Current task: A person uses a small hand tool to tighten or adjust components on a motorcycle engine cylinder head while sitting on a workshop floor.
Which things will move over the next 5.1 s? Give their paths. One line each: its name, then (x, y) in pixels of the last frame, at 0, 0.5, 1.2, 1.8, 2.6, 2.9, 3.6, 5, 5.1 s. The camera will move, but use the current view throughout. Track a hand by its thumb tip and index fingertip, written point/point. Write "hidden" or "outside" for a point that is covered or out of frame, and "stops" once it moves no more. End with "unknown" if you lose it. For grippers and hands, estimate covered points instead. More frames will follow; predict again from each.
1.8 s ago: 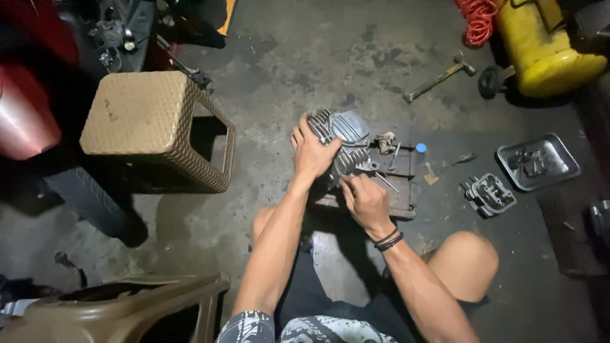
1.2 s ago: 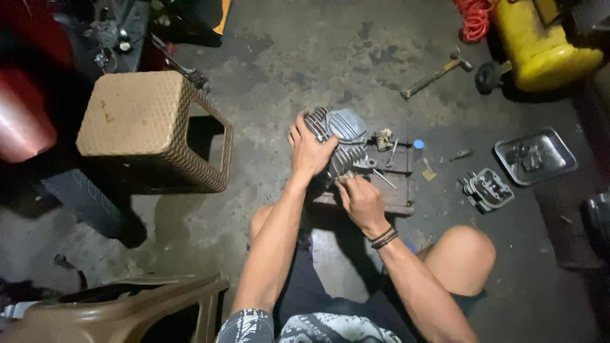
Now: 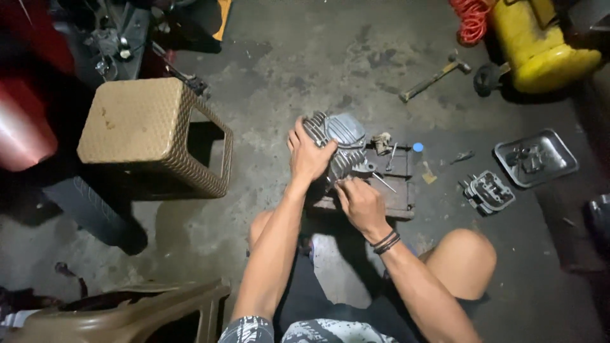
gray finned engine cylinder head: (337, 146) (337, 146) (336, 145) (337, 147) (336, 147) (334, 148) (332, 150) (314, 158) (314, 158)
small metal hand tool: (341, 181) (340, 182) (341, 182) (344, 177) (339, 184) (372, 186) (378, 177) (387, 176) (386, 176)
left hand: (336, 142)/(302, 118) (337, 144)/(303, 118) (335, 143)/(302, 117) (335, 145)/(301, 119) (335, 144)/(302, 118) (334, 145)/(299, 119) (322, 143)/(297, 125) (302, 163)/(278, 141) (302, 164)/(278, 141)
right hand: (338, 187)/(342, 189) (338, 189)/(341, 189) (339, 188)/(342, 189) (340, 182)/(343, 183) (338, 190)/(342, 192) (362, 180)/(363, 177) (375, 181)/(377, 175) (383, 175)/(385, 171) (382, 175)/(384, 170)

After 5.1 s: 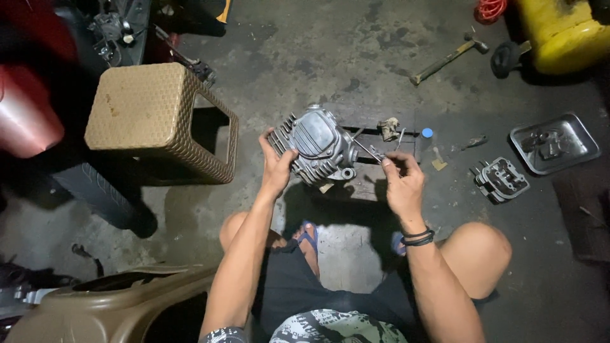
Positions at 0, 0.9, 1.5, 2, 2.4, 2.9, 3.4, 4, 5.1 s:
gray finned engine cylinder head: (315, 146) (302, 152) (298, 153) (308, 155) (308, 151) (310, 150) stops
small metal hand tool: (390, 164) (371, 172) (359, 186) (356, 187) (347, 185) (352, 175) (356, 170) (356, 172) (348, 169)
left hand: (302, 152)/(278, 129) (268, 142)/(257, 137) (261, 135)/(256, 138) (269, 133)/(258, 136) (273, 132)/(260, 132) (276, 133)/(265, 130) (278, 131)/(264, 130) stops
right hand: (385, 163)/(387, 158) (366, 171)/(365, 167) (347, 183)/(352, 182) (344, 185)/(351, 186) (341, 184)/(351, 187) (337, 172)/(347, 176) (353, 172)/(361, 171) (350, 171)/(352, 172) (347, 172)/(348, 171)

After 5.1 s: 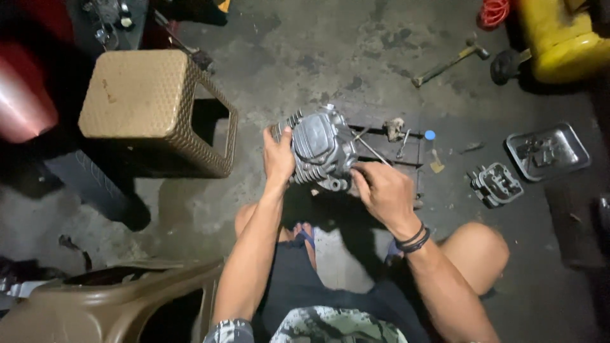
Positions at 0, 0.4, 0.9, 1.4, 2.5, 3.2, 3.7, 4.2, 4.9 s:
gray finned engine cylinder head: (318, 148) (319, 145) (320, 147) (320, 147) (320, 147) (320, 148) (318, 147) (335, 141) (352, 142)
small metal hand tool: (356, 170) (353, 173) (354, 169) (353, 165) (384, 171) (376, 180) (377, 178) (388, 163) (405, 162)
left hand: (289, 129)/(273, 126) (290, 129)/(276, 125) (292, 126)/(273, 126) (291, 127)/(275, 126) (288, 129)/(274, 127) (287, 132)/(273, 126) (288, 130)/(273, 126) (317, 123)/(295, 114) (341, 118)/(318, 109)
right hand: (355, 173)/(356, 172) (350, 179)/(355, 179) (351, 174)/(356, 174) (353, 168)/(355, 168) (390, 178)/(392, 172) (382, 184)/(384, 173) (384, 181)/(383, 172) (392, 167)/(394, 163) (403, 165)/(405, 161)

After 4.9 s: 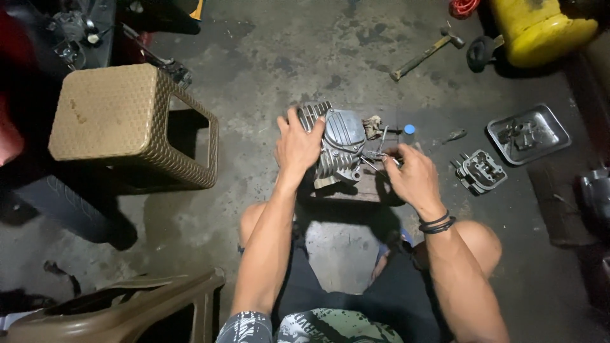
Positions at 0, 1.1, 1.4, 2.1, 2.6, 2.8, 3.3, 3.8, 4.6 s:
small metal hand tool: (389, 158) (336, 159) (341, 166) (340, 155) (337, 157) (336, 155) (336, 154) (337, 166) (338, 151)
right hand: (387, 161)/(389, 157) (334, 166)/(339, 163) (342, 171)/(346, 171) (341, 159)/(346, 157) (338, 167)/(339, 162) (338, 163)/(341, 161) (336, 159)/(338, 158) (338, 173)/(340, 169) (335, 157)/(336, 153)

